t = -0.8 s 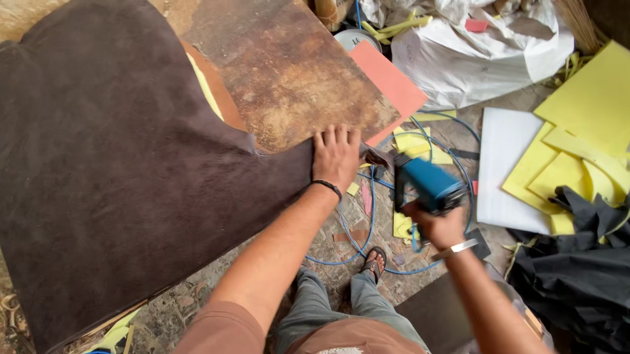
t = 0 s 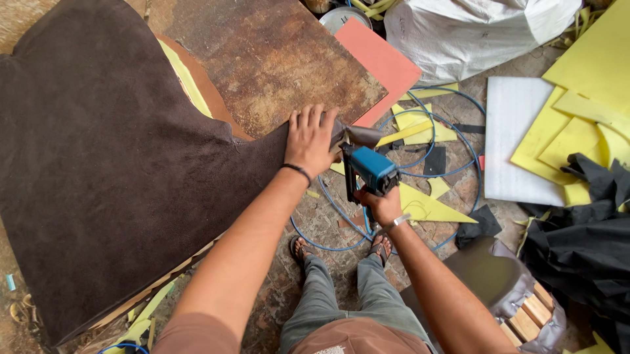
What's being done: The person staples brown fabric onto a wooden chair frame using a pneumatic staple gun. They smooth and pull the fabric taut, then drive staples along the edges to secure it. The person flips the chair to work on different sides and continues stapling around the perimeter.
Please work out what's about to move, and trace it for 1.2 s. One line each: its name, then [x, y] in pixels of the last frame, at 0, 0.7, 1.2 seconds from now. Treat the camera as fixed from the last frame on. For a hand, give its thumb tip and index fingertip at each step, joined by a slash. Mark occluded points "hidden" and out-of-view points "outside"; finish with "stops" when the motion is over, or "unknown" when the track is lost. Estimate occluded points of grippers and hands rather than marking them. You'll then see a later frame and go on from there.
blue pneumatic staple gun: [371, 171] [181, 188] [141, 194]
brown fabric-covered chair frame: [123, 172] [71, 195] [62, 189]
blue air hose: [433, 172] [302, 199] [309, 201]
left hand: [333, 157]/[330, 113] [229, 229]/[206, 199] [221, 218]/[213, 182]
right hand: [359, 196]/[359, 184] [199, 203]/[164, 187] [264, 202]/[286, 189]

